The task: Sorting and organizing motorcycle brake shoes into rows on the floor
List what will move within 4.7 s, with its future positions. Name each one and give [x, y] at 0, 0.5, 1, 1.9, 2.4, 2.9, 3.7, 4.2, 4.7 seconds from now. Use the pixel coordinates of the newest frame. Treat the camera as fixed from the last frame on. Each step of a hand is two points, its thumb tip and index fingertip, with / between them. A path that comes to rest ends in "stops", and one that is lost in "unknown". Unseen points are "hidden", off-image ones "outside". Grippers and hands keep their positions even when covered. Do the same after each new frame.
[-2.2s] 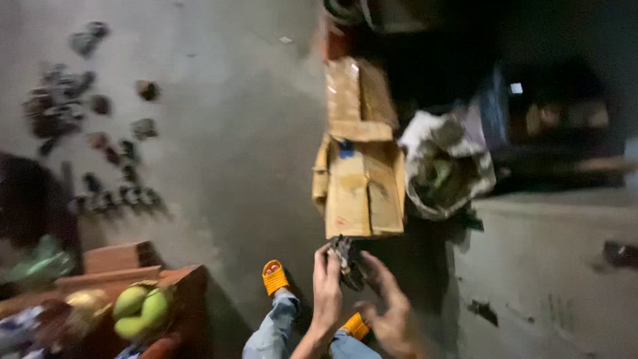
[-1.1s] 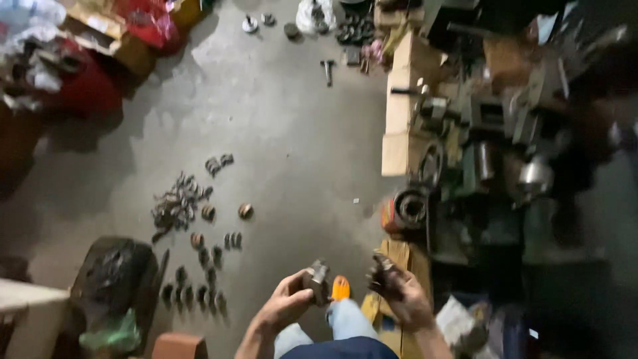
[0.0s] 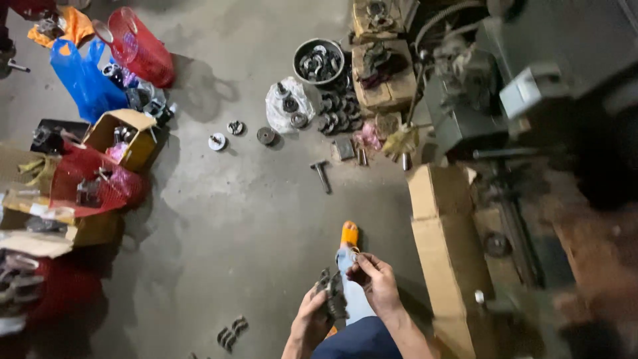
bunch of dark brake shoes: [332, 294] [287, 260] [264, 243] [273, 151] [273, 151] [273, 151] [273, 151] [273, 151] hidden
small metal pin: [357, 261] [374, 241] [432, 194] hidden hidden hidden hidden hidden hidden
right hand: [361, 263]/[355, 263] [374, 241]/[372, 243] [427, 197]/[429, 197] unknown

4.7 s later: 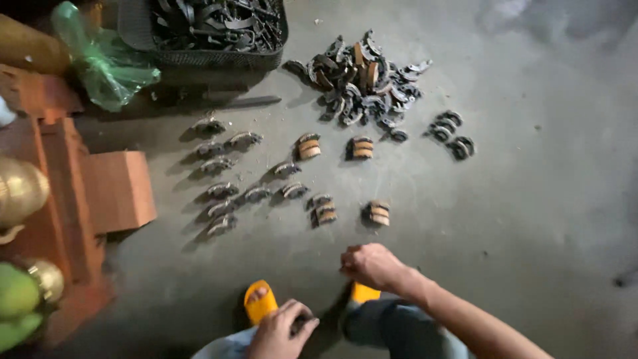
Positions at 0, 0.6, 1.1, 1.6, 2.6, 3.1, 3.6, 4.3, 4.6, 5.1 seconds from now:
grey brake shoe set: [292, 190] [292, 190] [302, 184] [288, 186] [213, 151] [192, 158] [159, 155] stops
grey brake shoe set: [256, 194] [256, 194] [256, 194] [256, 194] [256, 194] [256, 194] [256, 194] [269, 174] [267, 176] [262, 217]
left hand: [312, 323]/[306, 323] [274, 281]/[276, 278] [282, 275]/[287, 274] [282, 278]/[287, 276] [267, 271]/[273, 270] [260, 242]/[264, 239] [265, 248]/[270, 249] [264, 250]/[271, 250] [267, 252]/[274, 254] [237, 209]/[260, 203]
right hand: [347, 272]/[350, 269] [352, 203]/[352, 195] [311, 201]/[292, 175] [287, 189]/[282, 181] [247, 154]/[247, 145] [255, 166]/[249, 152] [250, 165]/[249, 162] [267, 179]/[264, 170] [266, 185]/[262, 173] [253, 217]/[251, 205]

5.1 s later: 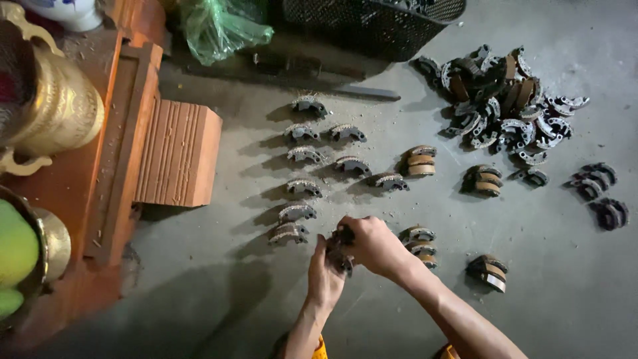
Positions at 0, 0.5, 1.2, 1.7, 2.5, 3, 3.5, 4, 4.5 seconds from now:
grey brake shoe set: [340, 249] [338, 244] [311, 232] [319, 231] [362, 228] [356, 236] [355, 230] [355, 239] [354, 222]
left hand: [320, 238]/[347, 232] [333, 245]/[339, 240] [278, 237]/[297, 216] [272, 240]/[301, 228] [342, 216]/[355, 212] [338, 225]/[351, 225] [340, 218]/[358, 214] [342, 242]/[358, 236] [337, 311]/[348, 310]
right hand: [347, 249]/[343, 234] [344, 242]/[346, 227] [365, 223]/[368, 203] [335, 230]/[339, 209] [362, 238]/[361, 218] [356, 247]/[354, 228] [356, 240]/[353, 226] [357, 240]/[354, 233] [358, 230]/[352, 209]

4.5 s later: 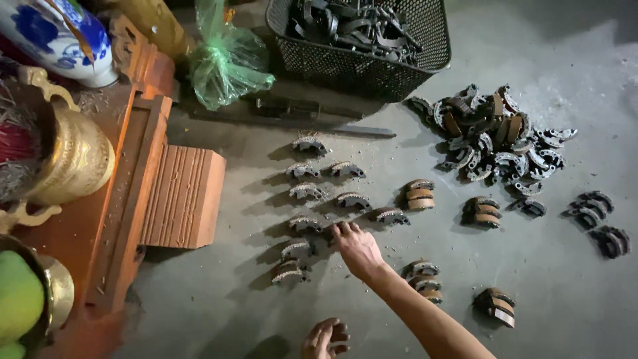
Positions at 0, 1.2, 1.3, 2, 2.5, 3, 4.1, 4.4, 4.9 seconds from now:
grey brake shoe set: [391, 216] [391, 216] [391, 216] [376, 241] [325, 242] [329, 246] [348, 246] stops
stack of brown and grey brake shoes: [425, 281] [425, 281] [425, 281] [425, 281] [425, 281] [425, 281] [425, 281] [413, 258] [363, 277]
left hand: [326, 325]/[337, 324] [321, 324]/[332, 323] [318, 323]/[328, 320] [323, 314]/[332, 313] [321, 310]/[330, 314] [317, 309]/[326, 310] [317, 310]/[326, 312] [327, 314]/[331, 309] [345, 306]/[345, 284]
right hand: [341, 242]/[335, 222] [412, 183]/[409, 166] [408, 190]/[407, 172] [380, 246]/[378, 246] [329, 255]/[325, 241] [327, 258]/[321, 239] [452, 259]/[442, 233] [407, 272]/[399, 238] [354, 283]/[352, 261]

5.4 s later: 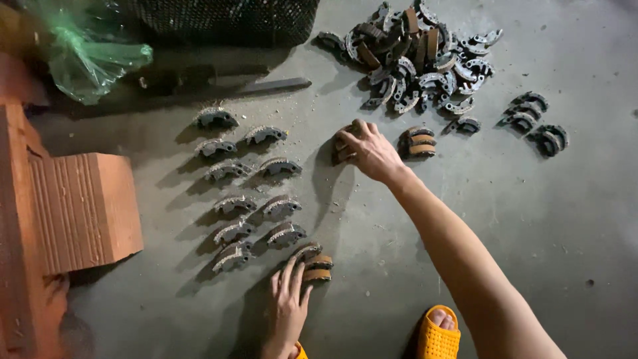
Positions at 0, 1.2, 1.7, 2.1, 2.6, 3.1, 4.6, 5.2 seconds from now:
stack of brown and grey brake shoes: [313, 263] [294, 259] [293, 250] stops
stack of tan-lined brake shoes: [348, 143] [356, 193] stops
stack of tan-lined brake shoes: [446, 236] [446, 236] [450, 229] [443, 229] [444, 226] [350, 240] [376, 231] [376, 231]
stack of tan-lined brake shoes: [420, 143] [420, 143] [420, 143] [420, 143] [420, 143] [420, 143] [420, 205] [427, 216]
left hand: [313, 289]/[305, 264] [306, 271]/[308, 246] [320, 312]/[316, 287] [321, 318]/[317, 297] [327, 310]/[323, 290] [339, 293]/[334, 276] [315, 295]/[312, 283] [322, 294]/[319, 282]
right hand: [346, 163]/[337, 131] [416, 202]/[415, 179] [453, 237]/[447, 212] [434, 260]/[428, 248] [443, 242]/[439, 208] [366, 252]/[347, 226] [409, 222]/[404, 207] [412, 224]/[404, 199]

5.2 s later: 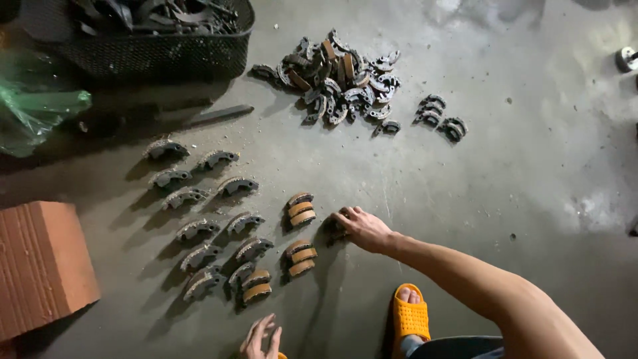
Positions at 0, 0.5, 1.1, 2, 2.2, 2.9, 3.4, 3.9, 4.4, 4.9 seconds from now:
stack of tan-lined brake shoes: [338, 226] [358, 235] [349, 210] stops
small dark brake shoe: [389, 128] [389, 128] [383, 114] [456, 52] stops
curved grey brake shoe: hidden hidden hidden [331, 108] [353, 133] [337, 148] [331, 145] [331, 145] [349, 132] [349, 132]
curved grey brake shoe: hidden hidden [375, 106] [372, 116] [354, 150] [341, 166] [340, 164] [340, 164] [340, 176] [345, 170]
curved grey brake shoe: hidden hidden hidden hidden [369, 97] [352, 92] [355, 133] [358, 155] [393, 93] [383, 71]
left hand: [278, 328]/[274, 317] [302, 322]/[299, 308] [291, 224]/[291, 208] [319, 139]/[316, 138] [342, 152]/[331, 148] [340, 174]/[331, 164] [342, 177]/[334, 170] [316, 172]/[305, 161] [346, 181]/[332, 169] [344, 168]/[333, 162]
right hand: [346, 234]/[332, 212] [377, 225]/[362, 207] [389, 135]/[385, 125] [383, 127]/[376, 110] [362, 156]/[361, 146] [357, 108]/[365, 101] [354, 126]/[347, 115] [359, 160]/[350, 147] [385, 94]/[386, 88] [383, 77]/[384, 69]

